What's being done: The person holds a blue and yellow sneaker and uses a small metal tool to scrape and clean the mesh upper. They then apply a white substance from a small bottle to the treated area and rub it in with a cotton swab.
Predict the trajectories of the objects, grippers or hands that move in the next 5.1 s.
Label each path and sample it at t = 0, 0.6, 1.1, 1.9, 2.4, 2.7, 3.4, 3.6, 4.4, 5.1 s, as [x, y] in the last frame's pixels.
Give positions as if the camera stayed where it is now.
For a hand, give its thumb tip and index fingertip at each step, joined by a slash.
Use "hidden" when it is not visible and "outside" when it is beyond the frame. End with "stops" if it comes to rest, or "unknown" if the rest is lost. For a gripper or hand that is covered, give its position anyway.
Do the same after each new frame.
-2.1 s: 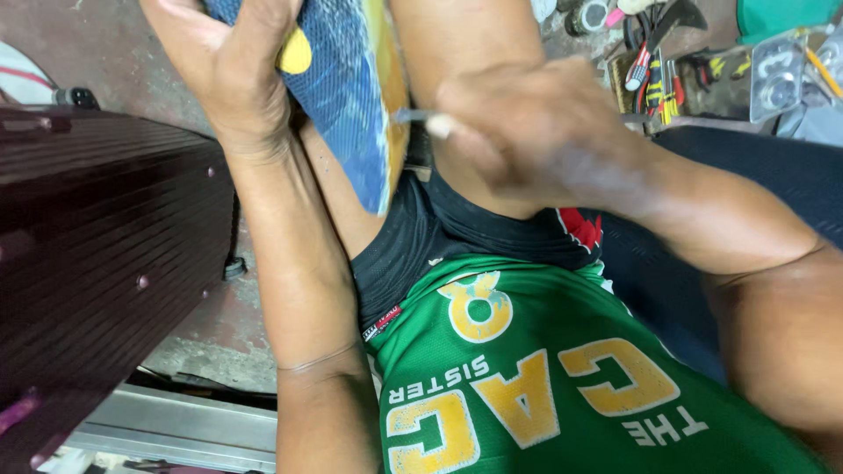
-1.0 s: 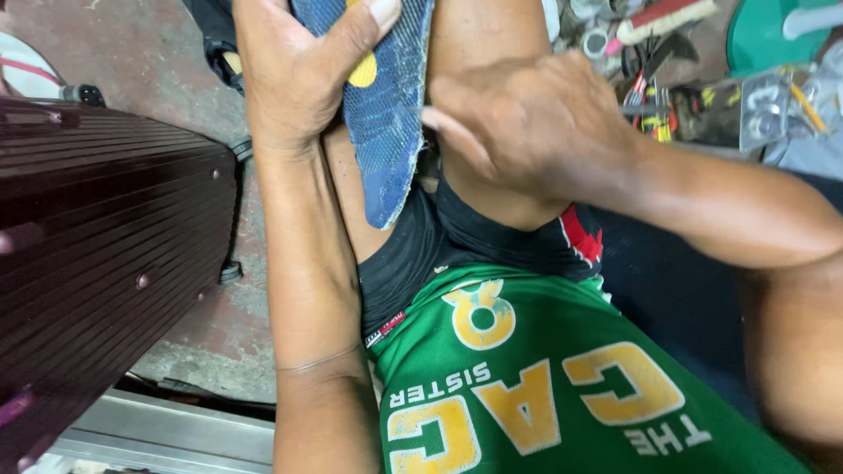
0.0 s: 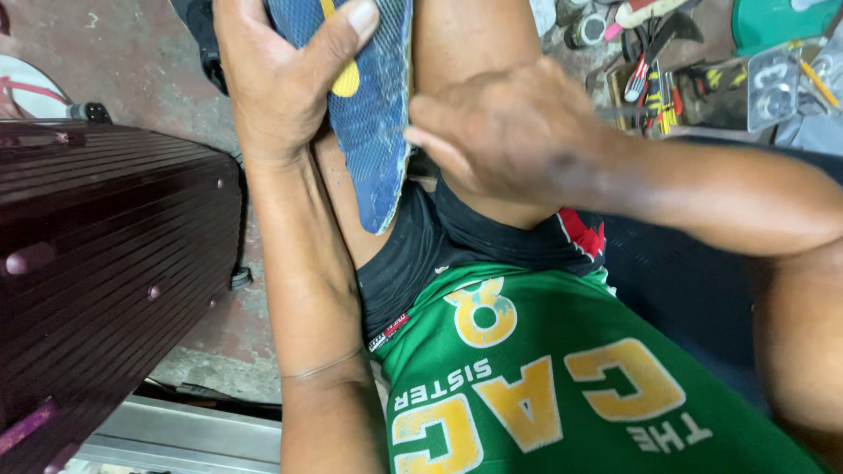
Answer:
blue and yellow sneaker: [366, 82] [373, 78] [355, 78] [350, 82] [357, 75] [345, 78] [347, 82] [346, 84] [350, 87] [354, 90]
metal scissor blade: [507, 121] [511, 100] [448, 107] [456, 124] [468, 122] stops
left hand: [369, 14]/outside [377, 15]/outside [328, 27]/outside [361, 154]/[352, 123] [351, 164]/[353, 150] [349, 162]/[336, 141] [345, 176]/[341, 161] [352, 170]/[342, 162] [362, 164]/[352, 153] [365, 170]/[352, 155]
right hand: [414, 138]/[443, 121] [423, 139]/[436, 122] [414, 149]/[442, 118] [413, 156]/[434, 124] [424, 149]/[435, 123] [427, 154]/[443, 124] [427, 160]/[442, 129] [429, 162]/[441, 126] [434, 147]/[448, 124] [428, 160]/[443, 128]

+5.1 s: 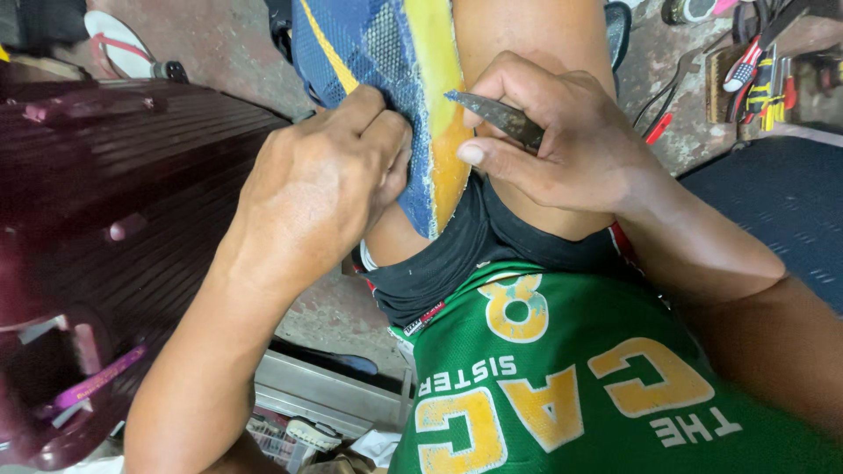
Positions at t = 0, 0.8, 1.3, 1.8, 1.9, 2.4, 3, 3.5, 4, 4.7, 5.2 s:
blue and yellow sneaker: [391, 79] [383, 75] [384, 56] [378, 45] [381, 50] [381, 66] [394, 63] [400, 52] [398, 49] [393, 44] [383, 54]
metal scissor blade: [510, 121] [511, 119] [508, 110] [520, 110] [528, 112] hidden hidden [532, 128] stops
small white cotton wad: hidden hidden hidden [546, 103] [551, 106] [431, 130] [393, 157] [412, 36] [420, 109] [407, 28] [566, 22]
left hand: [398, 162]/[385, 147] [332, 81]/[274, 28] outside [365, 9]/outside [368, 4]/outside [370, 2]/outside outside outside outside outside outside
right hand: [463, 154]/[481, 121] [513, 109]/[494, 102] [524, 120]/[510, 80] [538, 113]/[556, 92] [552, 105]/[561, 97] [457, 139]/[450, 119] [394, 147]/[370, 139] [430, 54]/[431, 30] [416, 79]/[409, 63] [420, 56]/[413, 36] [572, 6]/[554, 18]

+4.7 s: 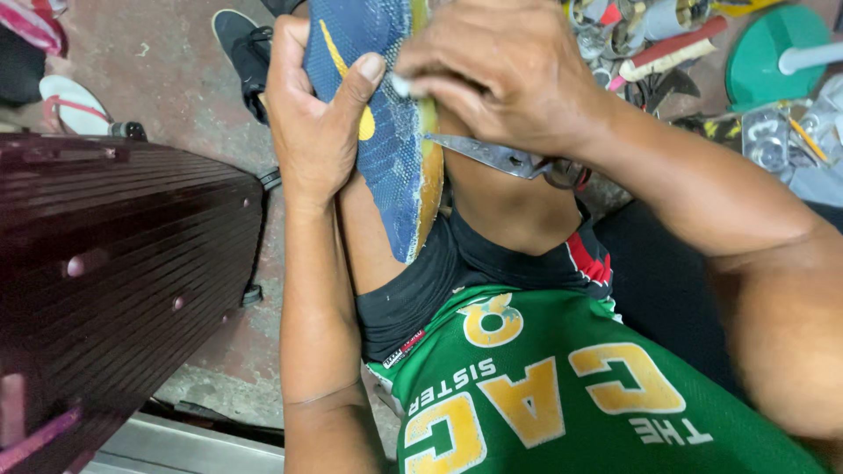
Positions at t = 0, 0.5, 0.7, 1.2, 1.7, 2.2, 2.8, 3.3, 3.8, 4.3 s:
metal scissor blade: [503, 159] [503, 159] [503, 159] [498, 172] [491, 128] [475, 122] [481, 106] [479, 101] [484, 105] [486, 116]
small white cotton wad: [400, 86] [520, 84] [531, 137] [398, 231] hidden hidden hidden hidden hidden hidden
left hand: [380, 61]/[345, 52] [333, 56]/[317, 40] [336, 127]/[313, 100] [404, 228]/[397, 219] [367, 78]/[336, 73] [375, 69]/[352, 38] [357, 56]/[344, 29] [367, 62]/[350, 46] [377, 63]/[354, 28] [374, 69]/[352, 22]
right hand: [410, 107]/[406, 91] [523, 73]/[510, 81] [529, 144]/[520, 111] [491, 221]/[499, 181] [493, 148]/[494, 119] [444, 131]/[459, 118] [437, 133]/[447, 118] [450, 133]/[448, 117] [441, 139]/[439, 126] [447, 145]/[440, 127]

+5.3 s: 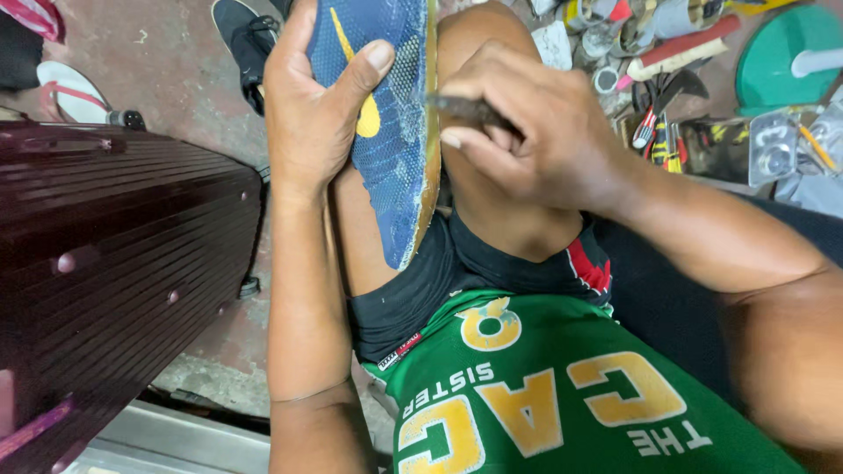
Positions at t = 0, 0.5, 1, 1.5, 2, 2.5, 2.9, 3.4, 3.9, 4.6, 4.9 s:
blue and yellow sneaker: [387, 108] [383, 115] [386, 127] [390, 112] [394, 108] [390, 109] [390, 105] [367, 115] [416, 118] [604, 214] [565, 177]
metal scissor blade: [481, 113] [425, 170] [424, 148] [466, 139] [498, 89] [493, 117] [496, 121] [489, 129] [553, 145] [688, 243] [638, 196]
left hand: [385, 48]/outside [388, 49]/[364, 11] [393, 76]/[369, 22] [401, 58]/[370, 49] [401, 56]/[382, 22] [394, 50]/[376, 18] [392, 57]/[379, 17] [357, 94]/[336, 85] [406, 90]/[380, 70] [616, 185]/[601, 181] [581, 155]/[560, 147]
right hand: [460, 136]/[460, 102] [441, 158]/[421, 135] [434, 144]/[435, 129] [457, 139]/[475, 129] [449, 101]/[478, 97] [449, 130]/[474, 122] [446, 145]/[469, 135] [442, 184]/[469, 145] [499, 144]/[501, 128] [633, 256]/[629, 240] [580, 230]/[588, 215]

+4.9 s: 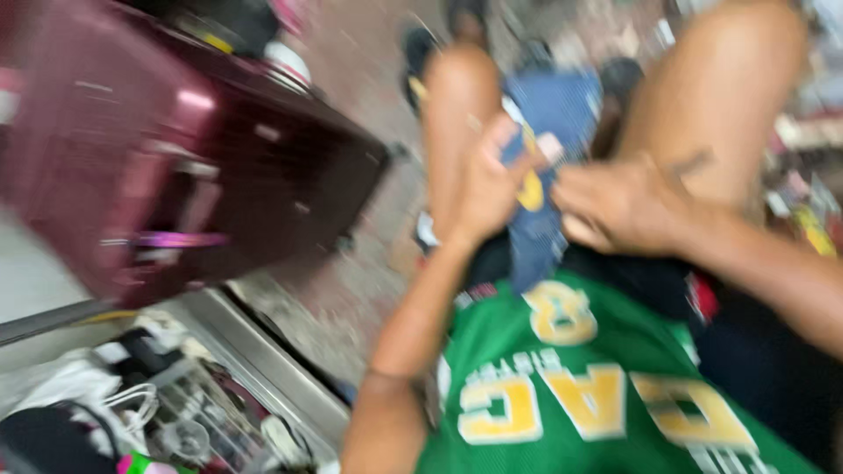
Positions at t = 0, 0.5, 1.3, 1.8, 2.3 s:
blue and yellow sneaker: [547, 165] [413, 146] [409, 155] [407, 150] [414, 156]
metal scissor blade: [619, 187] [503, 186] [471, 170] [469, 170] [490, 125]
left hand: [563, 142]/[543, 133] [417, 110]/[408, 98] [401, 122]/[392, 106] [396, 125]/[388, 104] [399, 128]/[398, 101]
right hand: [559, 220]/[568, 205] [453, 188]/[454, 173] [432, 184]/[458, 162] [434, 187]/[455, 163] [467, 125]/[481, 122]

